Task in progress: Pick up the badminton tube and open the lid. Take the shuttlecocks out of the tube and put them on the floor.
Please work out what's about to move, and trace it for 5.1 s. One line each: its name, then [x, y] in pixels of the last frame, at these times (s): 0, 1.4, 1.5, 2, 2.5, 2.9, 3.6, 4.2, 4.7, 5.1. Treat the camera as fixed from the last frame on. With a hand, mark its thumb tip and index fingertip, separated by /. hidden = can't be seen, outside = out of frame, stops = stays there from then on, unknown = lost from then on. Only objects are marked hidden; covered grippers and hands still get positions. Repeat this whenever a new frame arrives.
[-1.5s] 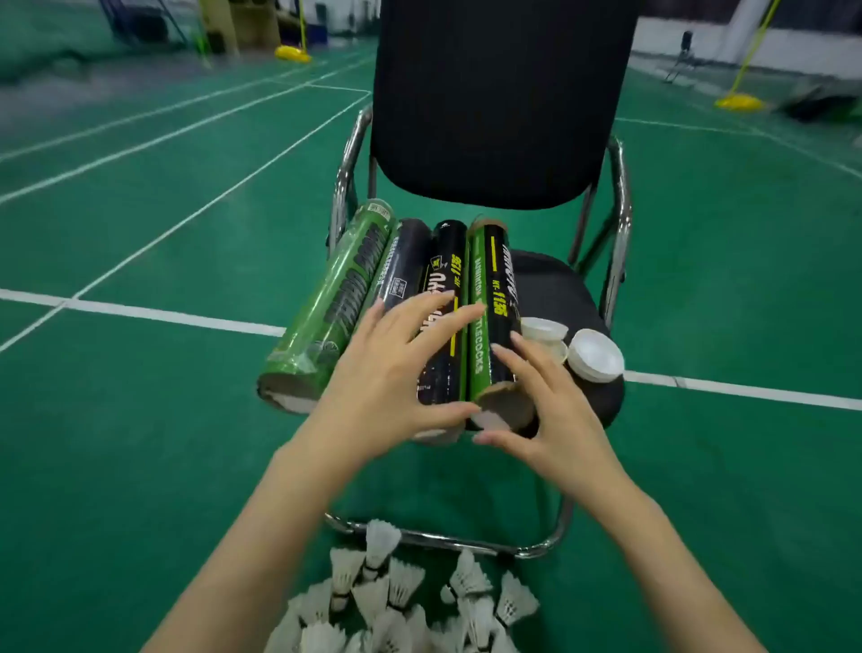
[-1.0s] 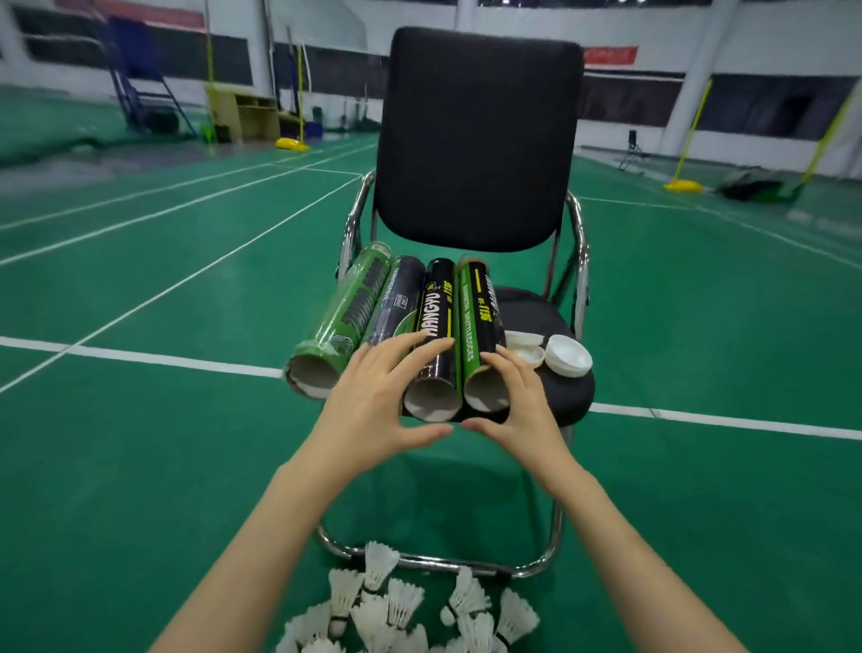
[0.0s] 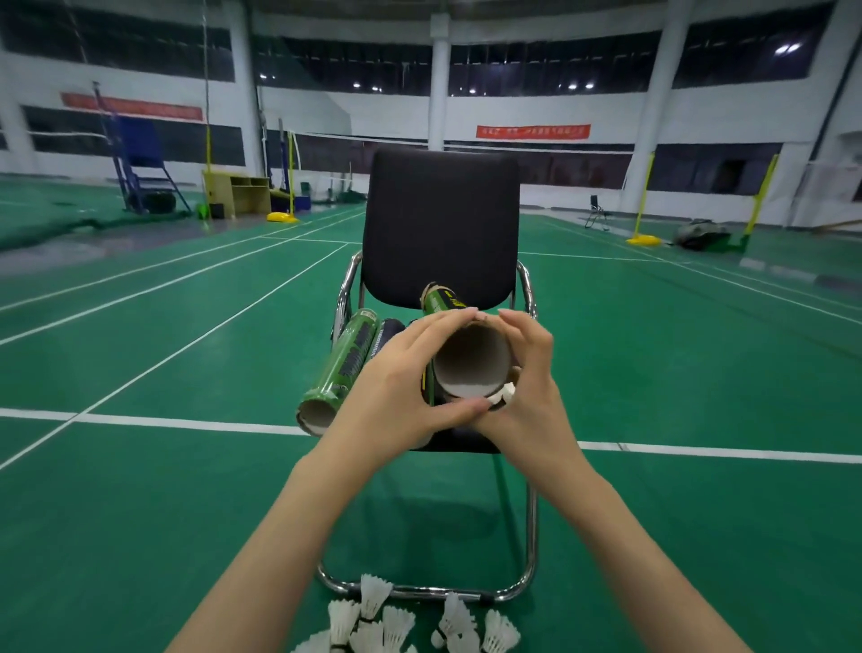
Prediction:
black and green shuttlecock tube: [455, 334] [495, 639] outside outside outside outside outside outside stops
left hand: [489, 402]/[477, 308] [414, 618]/[411, 581] [403, 642]/[400, 610] outside outside outside/[370, 650] outside outside outside outside
right hand: [449, 401]/[495, 312] outside/[463, 608] outside/[464, 626] outside outside outside outside outside outside outside

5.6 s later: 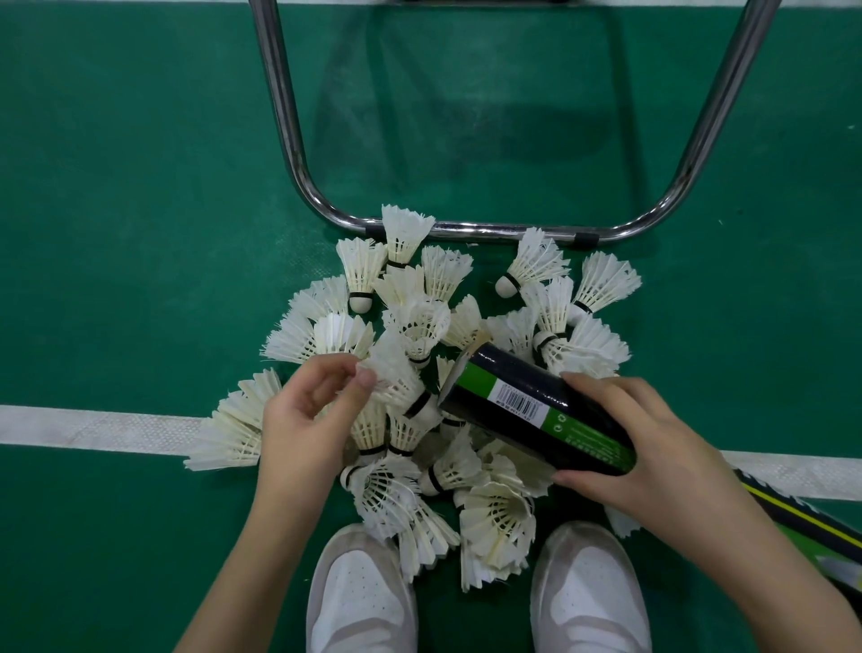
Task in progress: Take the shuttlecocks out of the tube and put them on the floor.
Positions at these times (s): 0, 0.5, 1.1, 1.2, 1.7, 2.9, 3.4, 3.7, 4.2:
black and green shuttlecock tube: [660, 464] [649, 474] [673, 458] [677, 468] [638, 447] [673, 457] [674, 462] [674, 462] [663, 464]
white feather shuttlecock: [418, 327] [418, 327] [418, 327] [418, 327] [418, 327] [418, 327] [423, 338] [415, 360] [439, 369]
left hand: [375, 373]/[371, 369] [390, 363]/[388, 364] [493, 414]/[468, 374] [491, 417]/[471, 380] [446, 405]/[449, 377] [426, 362]/[443, 310] [421, 337]/[425, 312] [408, 351]/[402, 319] [429, 384]/[420, 350]
right hand: [550, 493]/[557, 381] [531, 497]/[532, 383] [534, 473]/[526, 358] [535, 478]/[527, 363] [535, 494]/[553, 367] [600, 480]/[615, 388] [600, 492]/[615, 398] [602, 493]/[617, 399] [592, 498]/[603, 402]

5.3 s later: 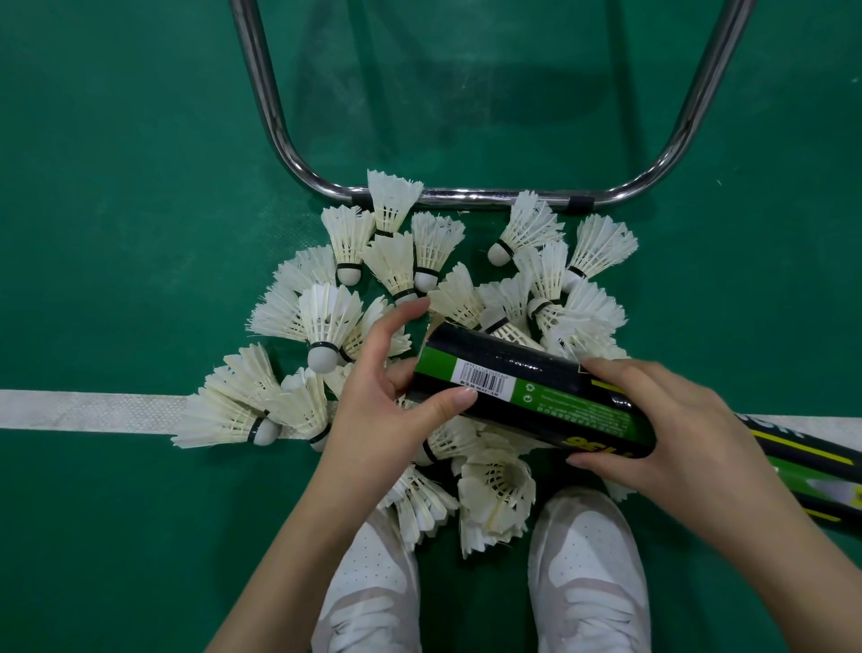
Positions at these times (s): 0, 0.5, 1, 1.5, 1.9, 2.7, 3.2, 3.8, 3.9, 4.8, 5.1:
white feather shuttlecock: [327, 324] [327, 324] [327, 324] [332, 315] [320, 338] [398, 329] hidden hidden hidden hidden hidden
left hand: [477, 397]/[435, 304] [465, 391]/[435, 309] [406, 343]/[371, 256] [345, 314]/[323, 250] [328, 303]/[306, 266] [383, 318]/[372, 294] [419, 346]/[413, 309] [473, 410]/[438, 310] [488, 407]/[440, 301] [422, 398]/[386, 300] [410, 399]/[403, 317]
right hand: [567, 468]/[576, 367] [565, 469]/[573, 366] [568, 463]/[576, 361] [568, 456]/[571, 356] [570, 459]/[573, 361] [566, 460]/[568, 363] [569, 462]/[571, 363] [566, 466]/[569, 370] [564, 466]/[566, 368] [582, 458]/[586, 360] [581, 459]/[584, 361]

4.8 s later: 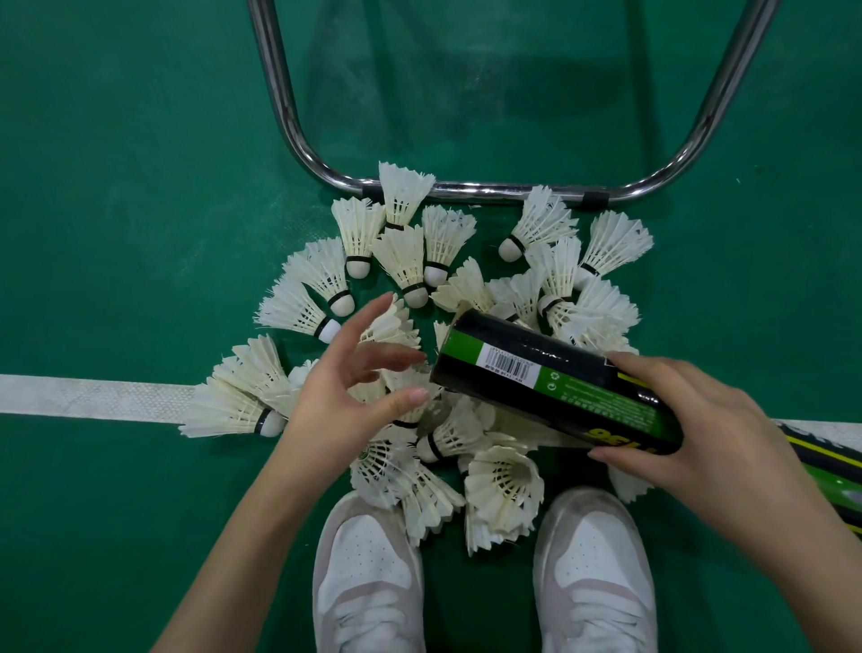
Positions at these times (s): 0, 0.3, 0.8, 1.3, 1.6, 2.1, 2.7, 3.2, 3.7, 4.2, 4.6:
black and green shuttlecock tube: [657, 421] [656, 420] [658, 425] [658, 424] [652, 422] [652, 421] [651, 425] [645, 419] [642, 421] [637, 418] [630, 421]
white feather shuttlecock: [412, 388] [412, 388] [416, 394] [385, 331] [391, 318] [425, 328] hidden hidden hidden hidden hidden
left hand: [431, 392]/[397, 293] [418, 393]/[413, 310] [410, 380]/[416, 312] [375, 327]/[358, 258] [367, 303]/[327, 243] [409, 324]/[376, 260] [467, 359]/[426, 268] [485, 388]/[445, 267] [474, 390]/[454, 272] [446, 394]/[403, 267] [321, 372]/[330, 320]
right hand: [593, 457]/[598, 358] [592, 458]/[596, 359] [594, 461]/[598, 365] [594, 462]/[600, 365] [580, 465]/[592, 366] [576, 465]/[586, 365] [575, 471]/[586, 370] [577, 457]/[582, 359] [576, 458]/[580, 361] [568, 459]/[575, 358] [566, 458]/[571, 360]

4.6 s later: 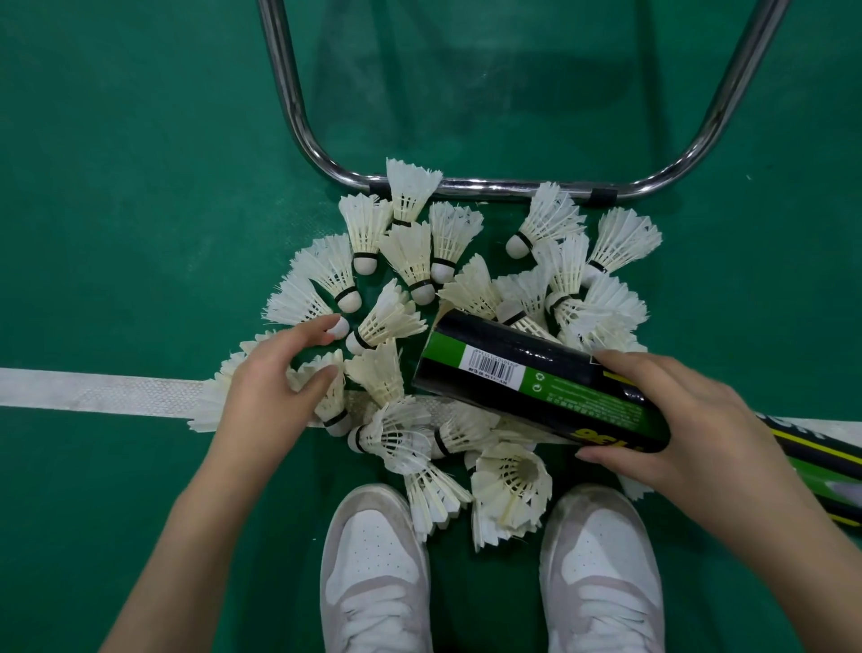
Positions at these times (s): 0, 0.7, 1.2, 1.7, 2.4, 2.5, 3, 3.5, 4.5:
white feather shuttlecock: [323, 389] [318, 333] [400, 323] hidden hidden hidden hidden hidden hidden
white feather shuttlecock: [379, 373] [379, 373] [379, 373] hidden hidden hidden hidden hidden [391, 387]
left hand: [334, 369]/[343, 317] [316, 323]/[305, 279] [398, 316]/[378, 269] [443, 328]/[432, 284] [477, 376]/[465, 298] [468, 376]/[460, 301] [491, 403]/[462, 285] [495, 393]/[466, 274] [379, 379]/[382, 325]

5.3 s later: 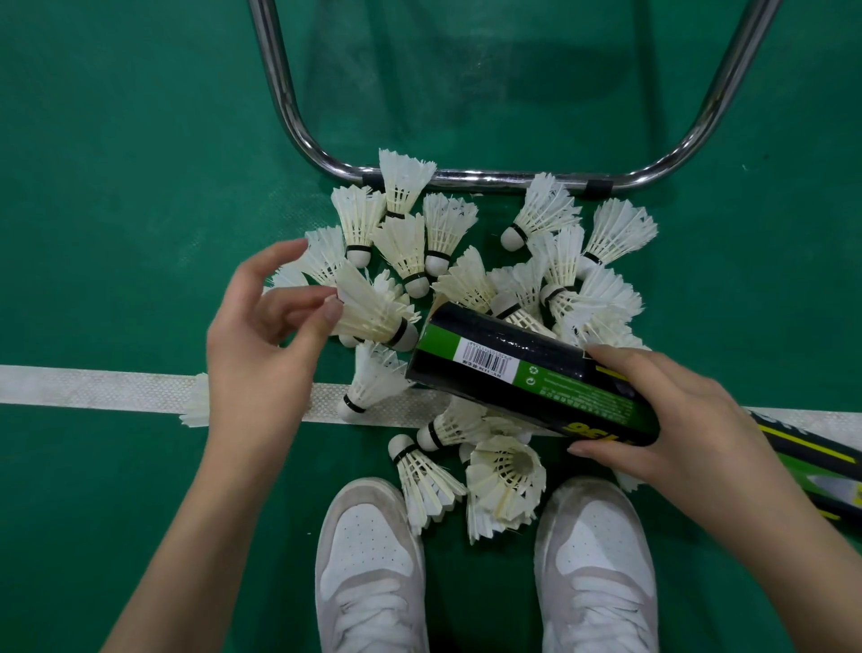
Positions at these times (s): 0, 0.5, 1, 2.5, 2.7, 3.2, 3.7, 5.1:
white feather shuttlecock: [373, 311] [395, 332] hidden hidden hidden hidden hidden hidden
white feather shuttlecock: [374, 380] [374, 380] [374, 380] [374, 380] [374, 380] [379, 386] [377, 354] [425, 327]
left hand: [341, 298]/[311, 244] [387, 320]/[359, 256] [447, 367]/[424, 284] [457, 392]/[436, 262] [427, 390]/[389, 255] [371, 386]/[387, 309] [361, 362]/[357, 289] [442, 357]/[423, 305]

